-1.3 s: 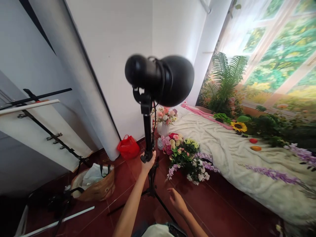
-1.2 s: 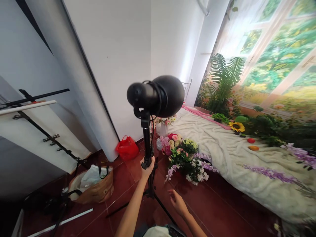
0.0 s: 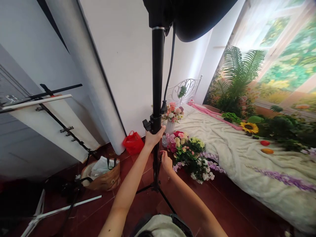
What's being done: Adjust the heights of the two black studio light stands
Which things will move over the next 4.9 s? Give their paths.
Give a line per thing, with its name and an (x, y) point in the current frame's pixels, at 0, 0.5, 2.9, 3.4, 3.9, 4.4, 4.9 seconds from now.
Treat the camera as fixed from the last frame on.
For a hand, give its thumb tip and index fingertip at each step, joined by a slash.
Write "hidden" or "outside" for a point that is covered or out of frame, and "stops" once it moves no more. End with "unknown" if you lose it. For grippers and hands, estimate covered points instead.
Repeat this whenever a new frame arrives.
left hand: (166, 126)/(162, 128) (166, 126)/(163, 127) (191, 231)/(189, 232) outside unknown

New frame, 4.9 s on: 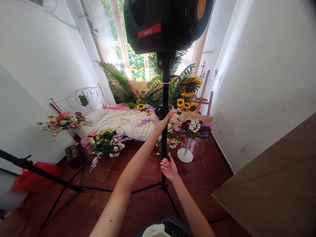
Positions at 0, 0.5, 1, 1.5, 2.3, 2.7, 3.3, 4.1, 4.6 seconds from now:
black light stand with ZHEYU LED light: (165, 111) (165, 114) (164, 137) (164, 109) (164, 135) (164, 133) (161, 128) (162, 125) (161, 125)
left hand: (172, 112)/(172, 112) (174, 117)/(171, 117) (171, 140)/(170, 140) (174, 110)/(172, 109) (170, 138)/(169, 139) (172, 133)/(170, 134) (171, 124)/(169, 125) (167, 126)/(166, 127) (167, 128)/(166, 129)
right hand: (170, 156)/(170, 164) (169, 159)/(174, 163) (169, 162)/(173, 164) (171, 159)/(172, 160) (167, 156)/(170, 159) (168, 156)/(169, 159) (166, 154)/(166, 157) (166, 153)/(163, 159) (163, 156)/(165, 160)

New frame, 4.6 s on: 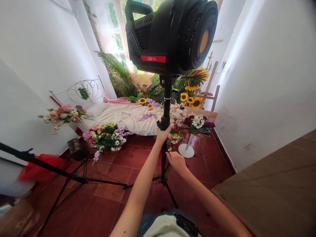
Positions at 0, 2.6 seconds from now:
left hand: (173, 124)/(172, 125) outside
right hand: (167, 154)/(170, 158) (80, 149)/(80, 153)

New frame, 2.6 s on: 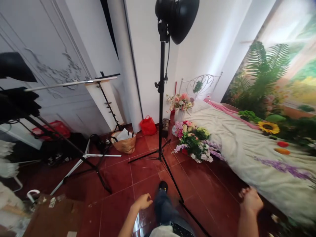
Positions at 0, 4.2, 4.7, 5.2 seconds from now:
black light stand with dome reflector lamp: (161, 89) (159, 78) (160, 79) (163, 83)
left hand: (152, 202)/(151, 200) (163, 78)/(161, 83) stops

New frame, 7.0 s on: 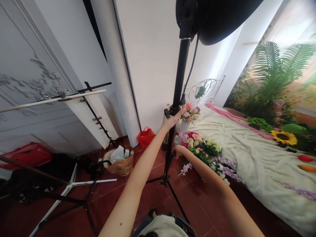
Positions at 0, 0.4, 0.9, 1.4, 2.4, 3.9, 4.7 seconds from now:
black light stand with dome reflector lamp: (176, 107) (176, 107) (172, 127) (171, 138) (171, 139) (169, 139) (168, 140)
left hand: (185, 109)/(181, 115) (186, 111)/(181, 116) (180, 132)/(177, 135) (177, 142)/(175, 144) stops
right hand: (178, 157)/(174, 152) (176, 154)/(174, 151) (177, 167)/(176, 156) (179, 167)/(178, 163) (176, 147)/(176, 147) unknown

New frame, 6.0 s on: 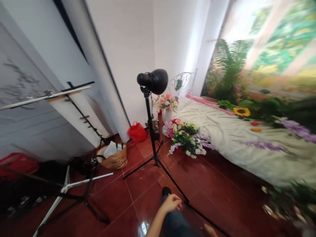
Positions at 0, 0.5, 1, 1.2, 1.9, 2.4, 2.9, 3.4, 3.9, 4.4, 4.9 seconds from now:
left hand: (182, 200)/(181, 202) outside outside unknown

